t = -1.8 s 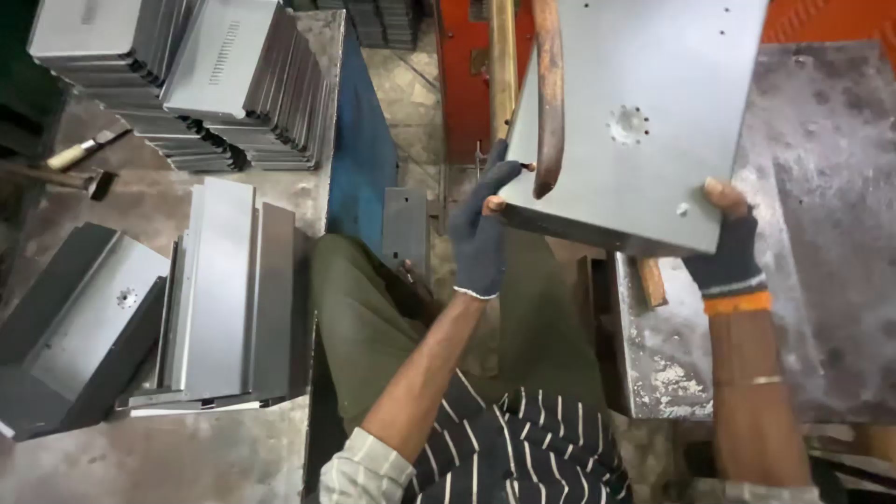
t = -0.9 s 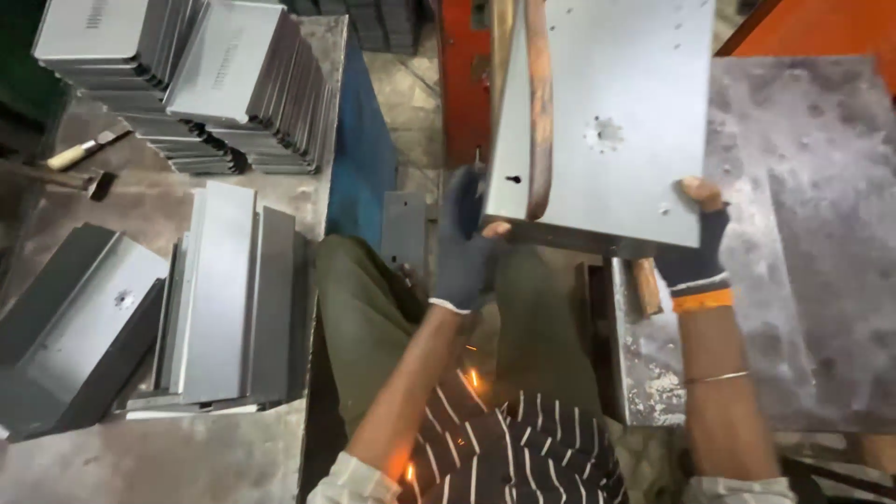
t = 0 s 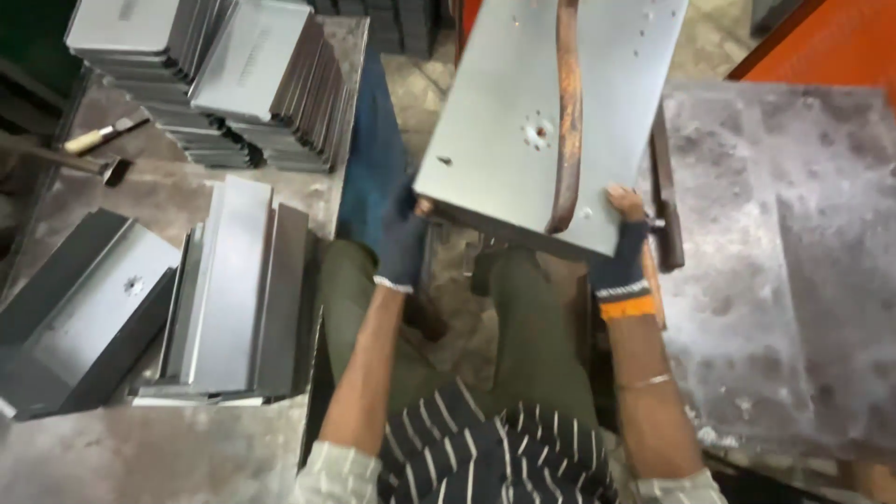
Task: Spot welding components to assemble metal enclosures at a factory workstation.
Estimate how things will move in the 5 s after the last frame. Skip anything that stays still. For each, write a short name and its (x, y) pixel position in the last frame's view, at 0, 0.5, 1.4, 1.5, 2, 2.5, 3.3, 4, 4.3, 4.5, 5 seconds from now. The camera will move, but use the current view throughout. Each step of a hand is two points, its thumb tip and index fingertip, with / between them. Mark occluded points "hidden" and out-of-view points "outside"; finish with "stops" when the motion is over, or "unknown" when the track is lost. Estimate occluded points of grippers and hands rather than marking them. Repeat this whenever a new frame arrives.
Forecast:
grey sheet-metal enclosure: (553, 105) (522, 104) (538, 235) (541, 231) (563, 181) (549, 197) (549, 231) (562, 197) (571, 219) (587, 223) (649, 189)
ball-peen hammer with wooden handle: (650, 266) (650, 266) (650, 266) (650, 266) (650, 266) (639, 256) (618, 330) (640, 241) (646, 269) stops
left hand: (432, 199)/(419, 171) (400, 189)/(400, 173) (515, 194)/(472, 145) (520, 193)/(482, 142) (496, 247)/(447, 198) (508, 240)/(448, 210) (514, 244)/(454, 226) (511, 243)/(442, 208) (506, 227)/(466, 164) (506, 215)/(478, 156) (523, 237)/(507, 166)
right hand: (616, 204)/(611, 195) (583, 184)/(560, 175) (600, 163)/(619, 125) (567, 164)/(568, 167) (670, 95)/(666, 93) (637, 257)/(629, 263) (594, 306)/(597, 294) (632, 236)/(632, 221) (645, 170)/(654, 150) (565, 163)/(583, 190) (592, 148)/(624, 175)

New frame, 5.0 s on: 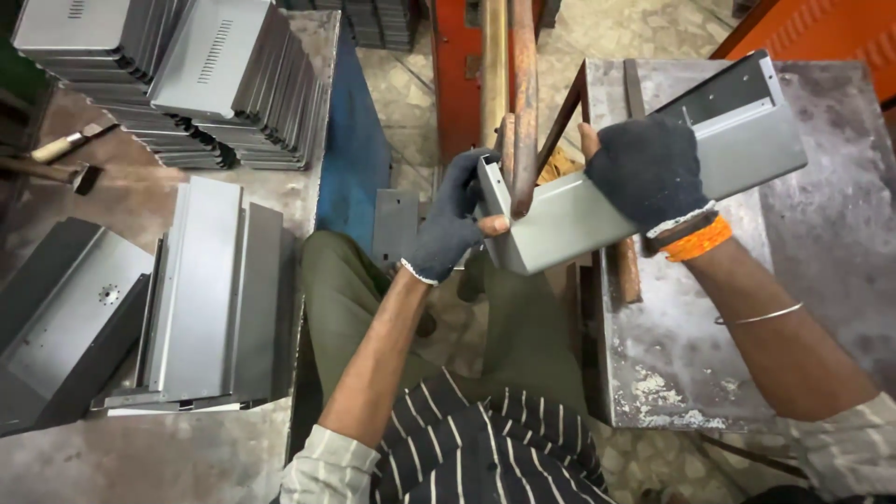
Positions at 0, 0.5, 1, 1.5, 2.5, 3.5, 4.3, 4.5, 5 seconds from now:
grey sheet-metal enclosure: (637, 175) (639, 174) (641, 173) (636, 146) (617, 223) (399, 186) (386, 147) stops
left hand: (506, 228)/(490, 153) (506, 226)/(489, 152) (505, 224)/(488, 156) (503, 201)/(481, 138) (401, 196)/(441, 178) (478, 172)/(452, 183) (473, 126)/(450, 136) (470, 135)/(450, 137) (471, 133)/(449, 134)
right hand: (578, 133)/(612, 160) (576, 133)/(606, 160) (572, 134)/(600, 162) (567, 107)/(596, 138) (550, 189)/(578, 211) (531, 249)/(551, 180) (518, 216)/(545, 156) (514, 217)/(543, 157) (511, 222)/(541, 161)

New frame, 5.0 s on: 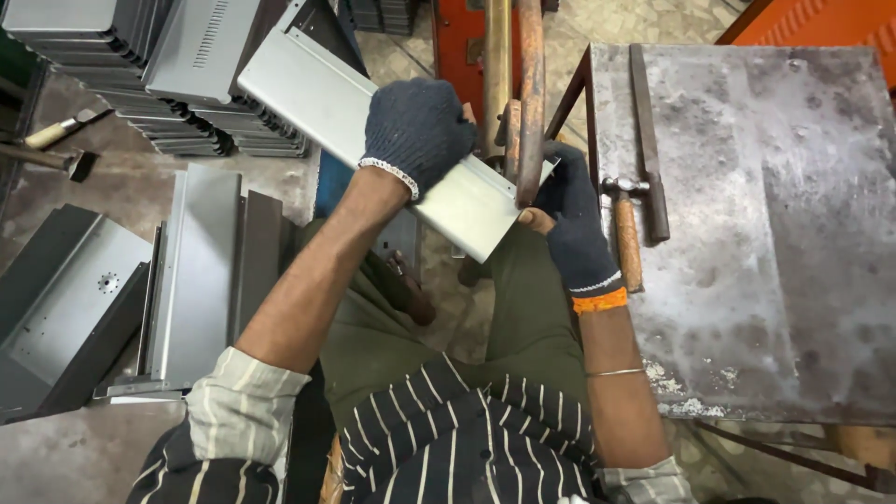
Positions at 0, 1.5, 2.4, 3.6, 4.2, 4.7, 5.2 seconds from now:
grey sheet-metal enclosure: (384, 136) (395, 133) (389, 141) (458, 286) (497, 305) (764, 320) (843, 157)
ball-peen hammer with wooden handle: (626, 231) (626, 231) (626, 231) (597, 353) (627, 232) (622, 241) (618, 250)
left hand: (470, 124)/(447, 125) (484, 105)/(467, 100) (479, 119)/(461, 120) (476, 186)/(460, 209) (501, 220)/(485, 247) (820, 449)/(831, 372) (702, 384)/(722, 355)
right hand: (511, 215)/(541, 153) (576, 145)/(551, 135) (577, 162)/(550, 144) (591, 355)/(588, 330) (615, 222)/(623, 203) outside (722, 155)/(741, 148)

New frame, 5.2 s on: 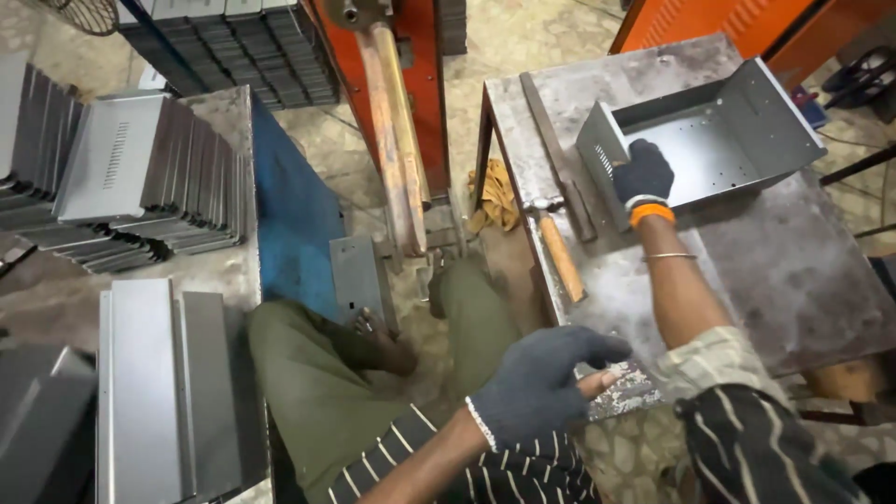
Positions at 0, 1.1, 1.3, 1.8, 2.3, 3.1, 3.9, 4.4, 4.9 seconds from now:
grey sheet-metal enclosure: (700, 143) (442, 273) (442, 273) (442, 273) (442, 273) (442, 273) hidden hidden hidden
folded sheet-metal chassis: (147, 392) (126, 395) (103, 386) outside (259, 176) (242, 125) (482, 160) (481, 191) (477, 199)
vented metal end panel: (112, 157) (112, 157) (112, 157) (112, 157) (113, 161) (170, 348) (289, 297) (371, 290) (384, 280)
left hand: (608, 382)/(623, 349) (175, 382)/(106, 377) (127, 419)/(28, 408) outside (149, 162)/(111, 156) (179, 345)/(212, 323) (302, 299)/(326, 274) (336, 304)/(372, 317) (347, 289)/(389, 281)
right hand: (616, 160)/(629, 150) (353, 331)/(356, 322) (223, 382)/(218, 362) (155, 412)/(108, 326) (271, 277)/(324, 220) (217, 256)/(294, 174) (477, 264)/(476, 216) (477, 301)/(471, 280) (474, 293)/(467, 273)

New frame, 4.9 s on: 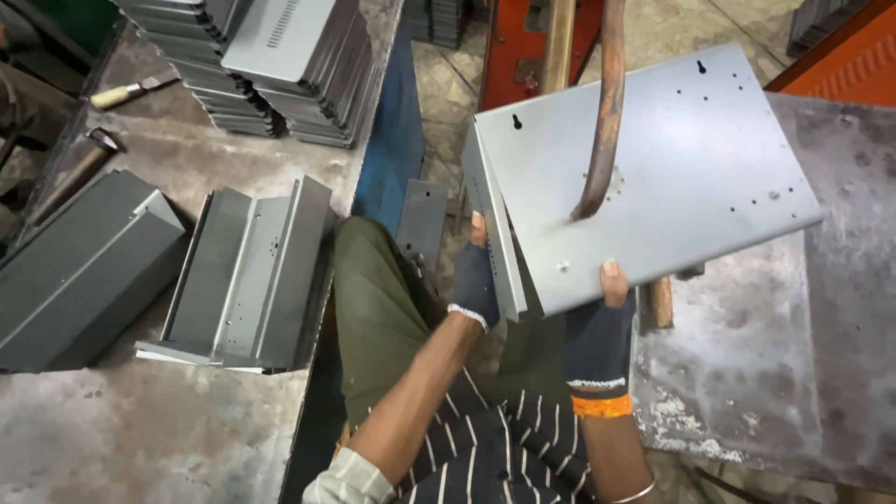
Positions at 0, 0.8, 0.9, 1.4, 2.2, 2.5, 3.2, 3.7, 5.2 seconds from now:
folded sheet-metal chassis: (647, 175) (665, 140) (669, 132) (677, 126) (684, 126) (683, 139) (639, 154) (684, 136) (690, 134)
vented metal end panel: (493, 224) (514, 173) (514, 164) (532, 154) (536, 156) (527, 185) (581, 278) (628, 266) (627, 268)
left hand: (474, 217)/(507, 225) (554, 264)/(500, 170) (556, 260)/(505, 162) (573, 252)/(517, 151) (570, 254)/(520, 150) (549, 254)/(512, 177) (497, 214)/(522, 182) (542, 205)/(565, 184) (537, 208)/(557, 189)
right hand: (616, 265)/(603, 245) (632, 207)/(620, 188) (636, 204)/(628, 180) (644, 200)/(632, 179) (647, 199)/(633, 171) (647, 228)/(642, 206) (709, 227)/(679, 198) (756, 219)/(721, 197) (750, 222)/(716, 210)

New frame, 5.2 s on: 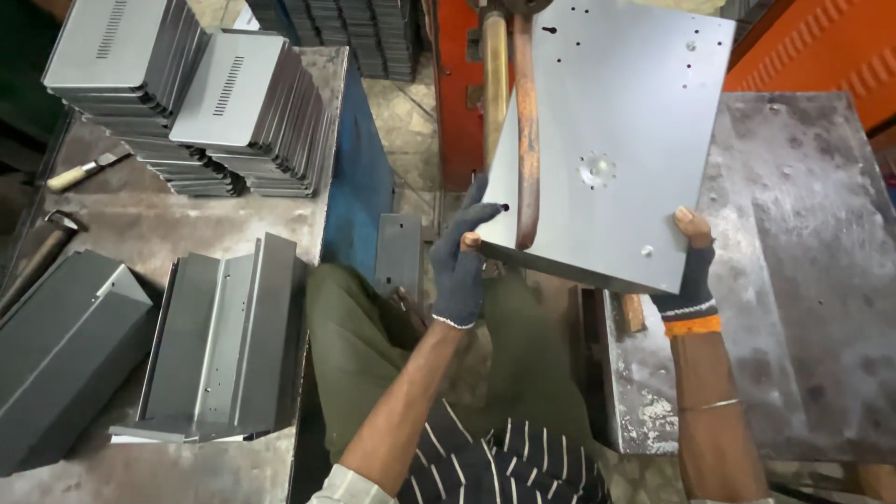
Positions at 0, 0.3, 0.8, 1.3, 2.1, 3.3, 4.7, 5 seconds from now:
folded sheet-metal chassis: (609, 143) (604, 138) (609, 131) (597, 139) (543, 134) (558, 190) (628, 201) (636, 208)
vented metal end panel: (574, 273) (573, 267) (595, 259) (585, 263) (512, 256) (489, 260) (498, 234) (503, 245)
left hand: (474, 231)/(495, 209) (476, 227)/(501, 211) (525, 253)/(513, 198) (510, 253)/(470, 197) (439, 234)/(427, 203) (470, 203)/(451, 188) (513, 246)/(501, 169) (512, 257)/(502, 181)
right hand: (682, 214)/(653, 206) (679, 217)/(651, 200) (700, 188)/(662, 171) (677, 194)/(654, 188) (623, 197)/(612, 192) (603, 225)/(580, 213) (572, 156)/(598, 183) (574, 166)/(607, 194)

